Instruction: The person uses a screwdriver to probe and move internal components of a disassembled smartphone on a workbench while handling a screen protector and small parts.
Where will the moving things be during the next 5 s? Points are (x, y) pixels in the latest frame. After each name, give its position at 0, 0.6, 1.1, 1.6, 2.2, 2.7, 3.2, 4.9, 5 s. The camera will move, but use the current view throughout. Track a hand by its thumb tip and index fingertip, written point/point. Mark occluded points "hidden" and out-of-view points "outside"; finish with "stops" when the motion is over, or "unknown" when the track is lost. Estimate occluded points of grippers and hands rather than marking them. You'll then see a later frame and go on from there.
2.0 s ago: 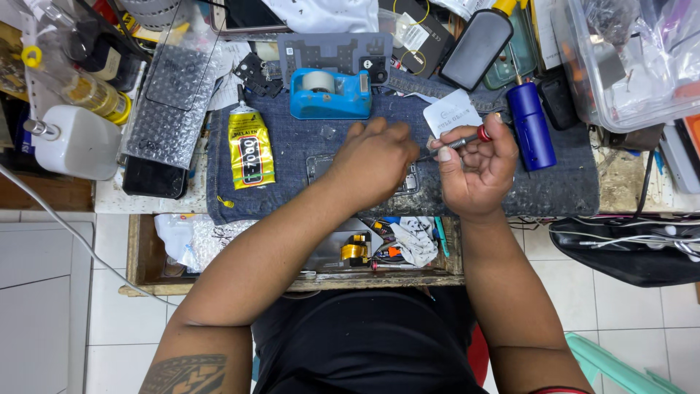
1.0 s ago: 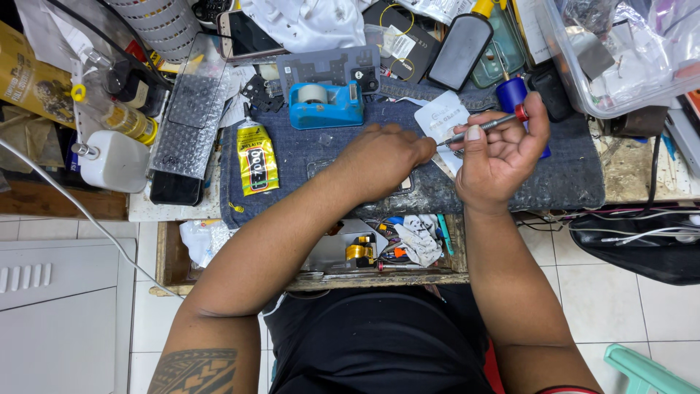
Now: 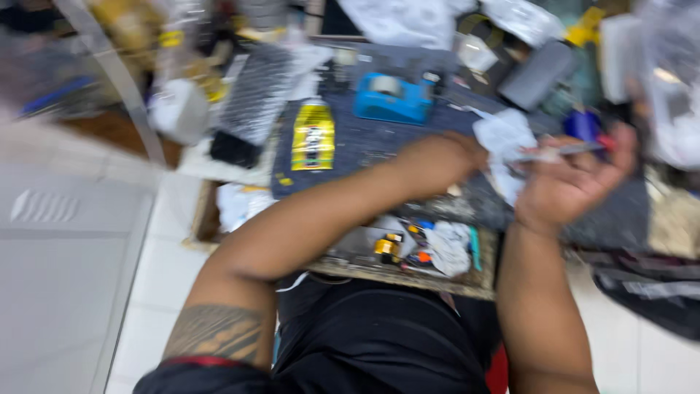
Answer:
precision screwdriver with red cap: (562, 151) (506, 158) (497, 159) (501, 162) (499, 157) (496, 161) (496, 161) hidden hidden
left hand: (477, 173)/(483, 166) (446, 176)/(468, 169) stops
right hand: (552, 148)/(620, 134) (491, 164)/(532, 139) (480, 167)/(524, 142) (485, 165)/(527, 145) (484, 162)/(530, 132) (484, 169)/(530, 139) (487, 167)/(534, 139) (378, 98)/(430, 74) (390, 100)/(443, 75)

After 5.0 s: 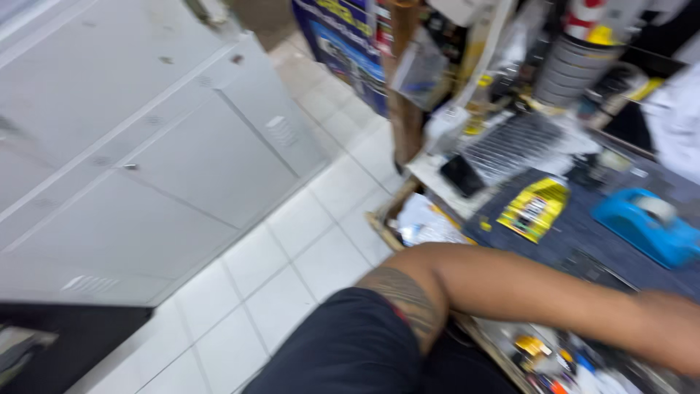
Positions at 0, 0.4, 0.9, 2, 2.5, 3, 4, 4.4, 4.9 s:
left hand: outside/(696, 360) (663, 291)/outside (687, 298)/outside (683, 314)/outside (568, 193)/(627, 154) (565, 187)/(618, 147) (645, 278)/(678, 275) (681, 303)/outside (676, 310)/(667, 286)
right hand: (626, 183)/outside outside outside outside outside outside (699, 298)/outside (693, 290)/outside (690, 291)/outside

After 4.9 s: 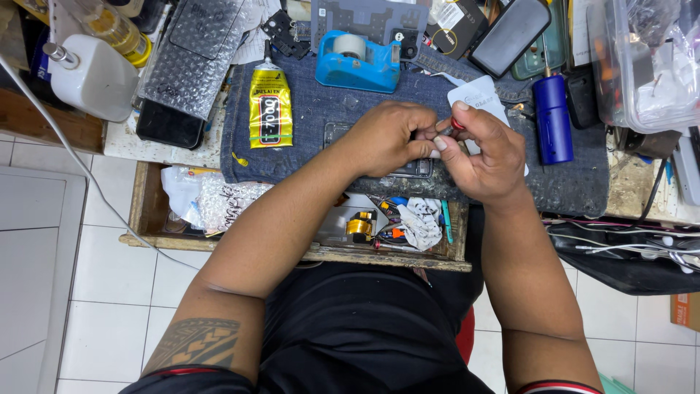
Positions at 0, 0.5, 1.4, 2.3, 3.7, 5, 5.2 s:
precision screwdriver with red cap: (446, 130) (446, 132) (444, 125) (456, 125) (516, 137) (536, 184) (532, 182)
left hand: (439, 155)/(425, 138) (437, 152)/(427, 137) (441, 153)/(446, 132) (403, 150)/(415, 137) (434, 132)/(450, 128) (450, 142)/(486, 115) (448, 139)/(484, 113)
right hand: (438, 136)/(455, 107) (442, 138)/(455, 110) (436, 122)/(456, 109) (452, 128)/(459, 101) (514, 143)/(521, 113) (528, 185)/(543, 162) (524, 184)/(539, 164)

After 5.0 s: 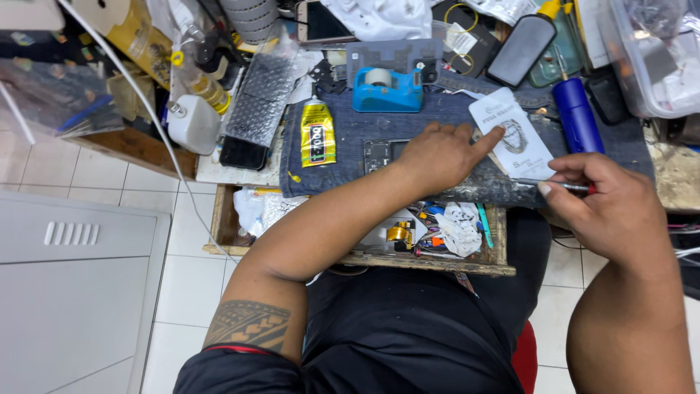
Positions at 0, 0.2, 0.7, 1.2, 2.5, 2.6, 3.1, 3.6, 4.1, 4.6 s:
precision screwdriver with red cap: (556, 185) (552, 184) (549, 185) (547, 186) (533, 170) (522, 163) (512, 153) (475, 151) (469, 151) (469, 151)
left hand: (470, 156)/(502, 129) (468, 153)/(500, 128) (455, 152)/(497, 120) (457, 147)/(502, 118) (329, 119)/(343, 86) (335, 118)/(348, 90) (361, 124)/(368, 105) (435, 163)/(458, 150) (440, 167)/(458, 156) (441, 168)/(456, 158)
right hand: (547, 186)/(559, 164) (544, 186)/(556, 166) (540, 187)/(553, 166) (537, 187)/(549, 167) (526, 169)/(537, 152) (516, 164)/(525, 145) (506, 156)/(519, 146) (468, 157)/(481, 149) (465, 156)/(478, 148) (463, 155)/(475, 148)

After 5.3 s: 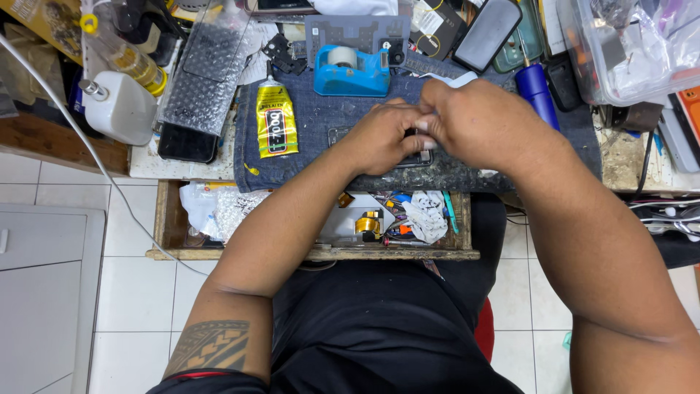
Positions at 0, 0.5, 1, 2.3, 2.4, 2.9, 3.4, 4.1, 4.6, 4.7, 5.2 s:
precision screwdriver with red cap: (424, 123) (430, 122) (431, 125) (494, 135) (497, 135) (495, 131) (466, 128) (443, 131) stops
left hand: (431, 146)/(434, 129) (425, 146)/(437, 115) (407, 149)/(418, 126) (433, 139)/(443, 124) (434, 141)/(453, 116) (429, 141)/(463, 106) (336, 114)/(362, 59) (312, 104)/(321, 84) (308, 110)/(317, 84) (309, 107)/(319, 82) (367, 131)/(374, 115)
right hand: (423, 127)/(433, 109) (428, 130)/(429, 106) (436, 134)/(432, 109) (486, 137)/(495, 116) (486, 139)/(494, 118) (480, 137)/(487, 118) (462, 130)/(466, 112) (441, 135)/(429, 115) (445, 132)/(438, 109) (444, 133)/(439, 110) (446, 122)/(441, 106)

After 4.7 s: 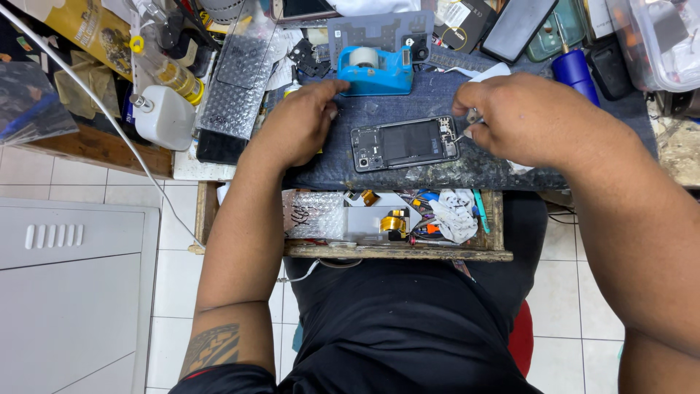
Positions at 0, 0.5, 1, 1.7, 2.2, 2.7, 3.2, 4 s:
precision screwdriver with red cap: (470, 129) (467, 127) (466, 125) (492, 116) (563, 147) (564, 163) (564, 157) (573, 172)
left hand: (334, 109)/(344, 85) (389, 132)/(396, 116) (451, 161)/(454, 117) (447, 146)/(463, 125) (463, 133)/(481, 120) (473, 137)/(503, 109) (474, 139)/(494, 120) (459, 129)/(494, 112)
right hand: (467, 132)/(463, 109) (471, 121)/(465, 105) (464, 124)/(472, 104) (487, 122)/(484, 100) (560, 151)/(578, 127) (564, 167)/(582, 150) (564, 159)/(584, 146) (569, 172)/(584, 154)

